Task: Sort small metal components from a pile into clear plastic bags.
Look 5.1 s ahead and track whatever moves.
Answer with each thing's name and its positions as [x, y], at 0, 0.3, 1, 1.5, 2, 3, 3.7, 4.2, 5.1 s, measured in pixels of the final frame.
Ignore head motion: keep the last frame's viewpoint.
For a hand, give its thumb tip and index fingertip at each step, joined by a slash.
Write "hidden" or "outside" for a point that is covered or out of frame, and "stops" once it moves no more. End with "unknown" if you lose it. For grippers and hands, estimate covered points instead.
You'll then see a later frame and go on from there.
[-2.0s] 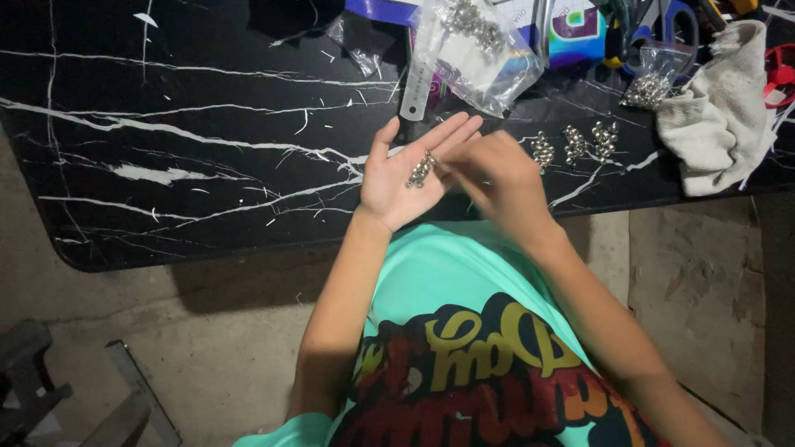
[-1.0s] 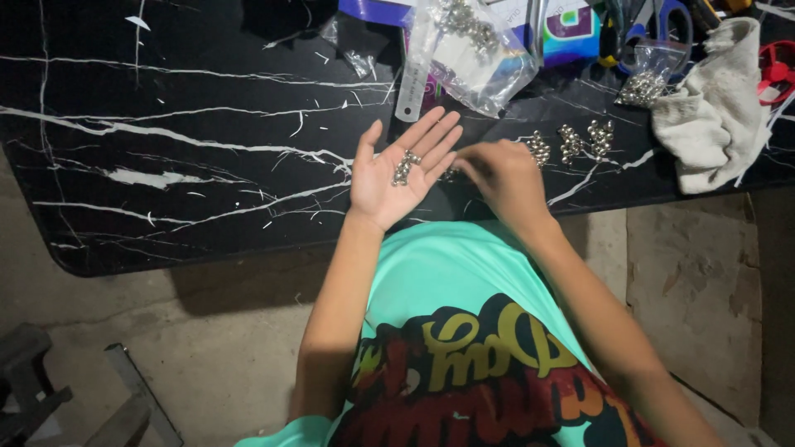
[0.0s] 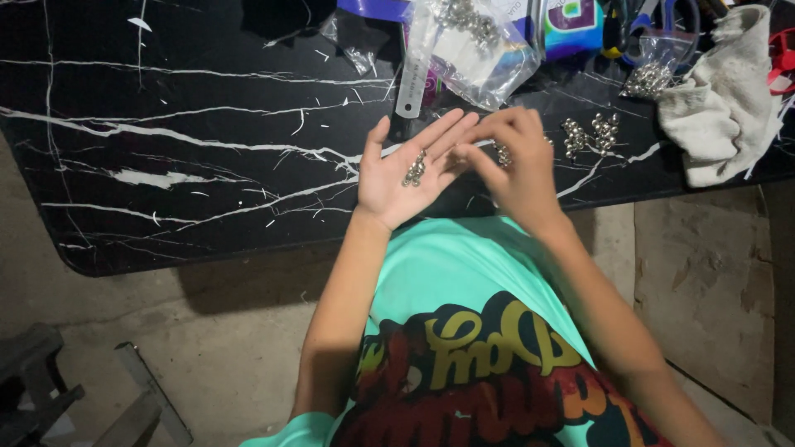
handful of small silver beads: [415, 169] [403, 168] [410, 170] [411, 176] [398, 172] [411, 180] [397, 175] stops
left hand: [384, 117]/[461, 111] [396, 126]/[434, 107] [373, 113]/[454, 110] [379, 115]/[460, 119] [363, 118]/[438, 107] [377, 119]/[460, 117] [361, 119]/[437, 107] [356, 116]/[436, 101] [365, 116]/[443, 108]
right hand: [460, 153]/[470, 140] [482, 148]/[487, 140] [434, 165]/[434, 143] [435, 177]/[433, 158] [462, 168]/[462, 155] [425, 186]/[433, 166] [462, 160]/[466, 149] [470, 154]/[472, 141] [463, 170]/[460, 160]

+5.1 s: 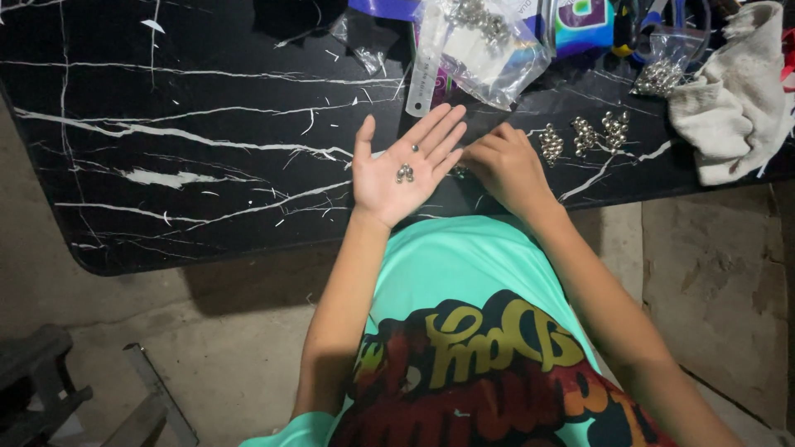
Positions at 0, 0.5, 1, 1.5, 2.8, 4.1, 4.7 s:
pile of small silver beads: [583, 138] [583, 138] [583, 138] [583, 138] [583, 138] [583, 138] [579, 122]
left hand: [368, 115]/[447, 105] [370, 114]/[449, 105] [381, 116]/[464, 115] [378, 114]/[462, 112] [385, 118]/[461, 120] [371, 160]/[387, 149] [365, 161]/[384, 152]
right hand: [468, 168]/[465, 157] [467, 152]/[471, 135] [424, 187]/[429, 169] [430, 188]/[428, 173] [425, 189]/[416, 180] [462, 181]/[507, 126] [456, 136]/[473, 111]

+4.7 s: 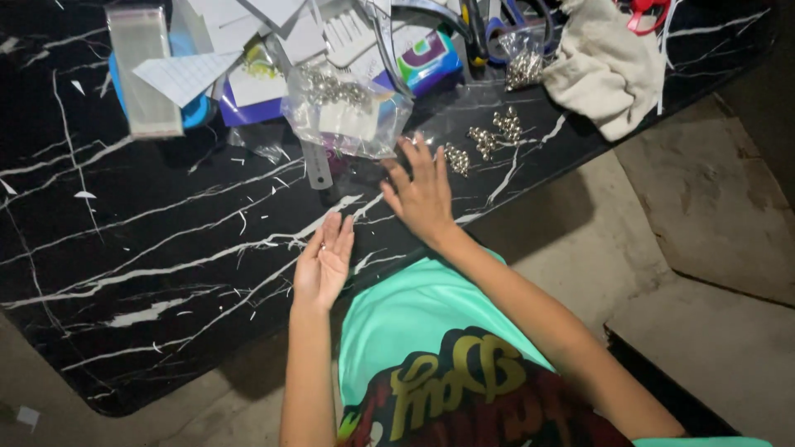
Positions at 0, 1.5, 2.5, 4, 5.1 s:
pile of small silver beads: [472, 147] [505, 144] [482, 139] [469, 180] [469, 180]
left hand: [317, 231]/[331, 217] [307, 231]/[324, 214] [310, 237]/[309, 259] [287, 196]/[282, 200] [263, 277]/[253, 263]
right hand: [383, 186]/[387, 161] [434, 153]/[440, 141] [476, 143]/[484, 121] [540, 141]/[533, 128] [623, 56]/[640, 38]

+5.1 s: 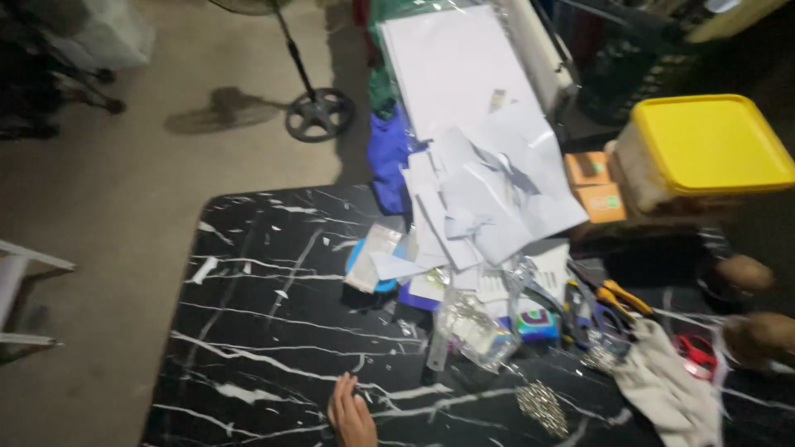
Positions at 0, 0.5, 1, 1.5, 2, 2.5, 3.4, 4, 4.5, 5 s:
small clear plastic bag: [404, 323] [404, 323] [419, 302] [455, 342] [561, 340] [588, 324] [560, 329] [562, 334] [554, 330] [552, 340]
left hand: [357, 391]/[353, 375] [366, 331]/[366, 317] [419, 291]/[404, 277] [468, 340]/[467, 332] outside/[549, 407] [557, 390]/[547, 358] [559, 326]/[557, 310] [565, 316]/[577, 323] [569, 335]/[563, 301] [577, 372]/[572, 333]

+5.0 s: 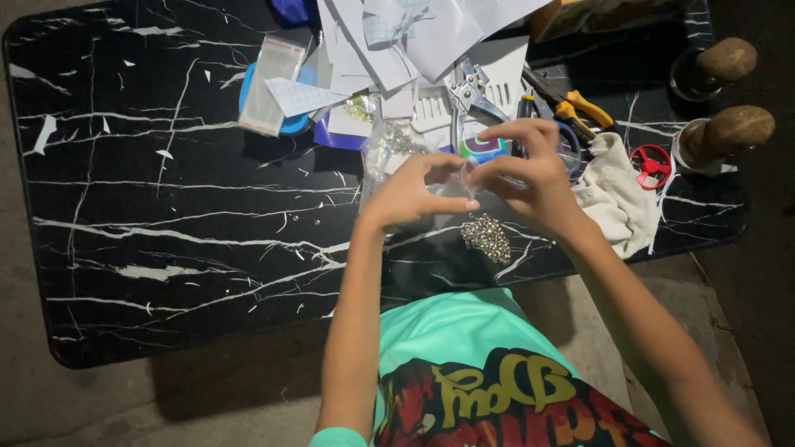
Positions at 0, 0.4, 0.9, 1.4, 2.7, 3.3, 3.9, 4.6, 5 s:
small clear plastic bag: [452, 185] [451, 176] [467, 185] [455, 191] [474, 213] stops
left hand: [471, 211]/[473, 174] [470, 201]/[465, 150] [481, 197]/[471, 160] [473, 200]/[465, 175] [481, 228]/[476, 194] stops
right hand: [481, 187]/[477, 179] [481, 203]/[478, 189] [493, 197]/[495, 173] [490, 246]/[489, 213] [495, 211]/[488, 205] [486, 212]/[485, 207] [488, 208]/[485, 198] [499, 202]/[498, 184] [508, 261]/[519, 217]

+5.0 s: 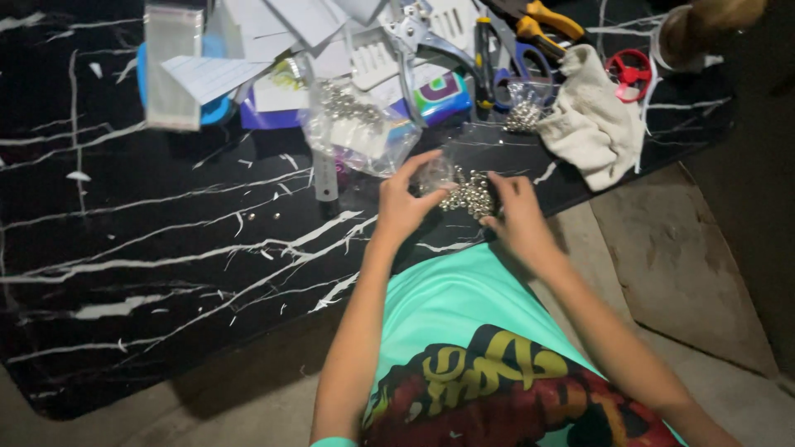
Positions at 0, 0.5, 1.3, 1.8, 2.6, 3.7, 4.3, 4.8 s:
pile of small silver beads: [470, 195] [461, 196] [472, 206] [473, 213] [473, 213] [463, 197] [466, 202] [459, 204]
small clear plastic bag: [435, 175] [437, 180] [449, 181] [446, 188] [437, 191] [429, 171] [438, 188] [438, 194]
left hand: [449, 191]/[437, 153] [444, 196]/[437, 158] [455, 199]/[448, 159] [457, 204]/[454, 157] [456, 199]/[447, 170] [446, 188]/[431, 148] [442, 207]/[441, 163] [443, 213]/[436, 175]
right hand: [484, 222]/[490, 174] [450, 226]/[463, 177] [471, 194]/[472, 179] [463, 185]/[461, 166] [446, 181]/[444, 165] [465, 218]/[486, 173] [468, 231]/[477, 182] [463, 198]/[462, 185]

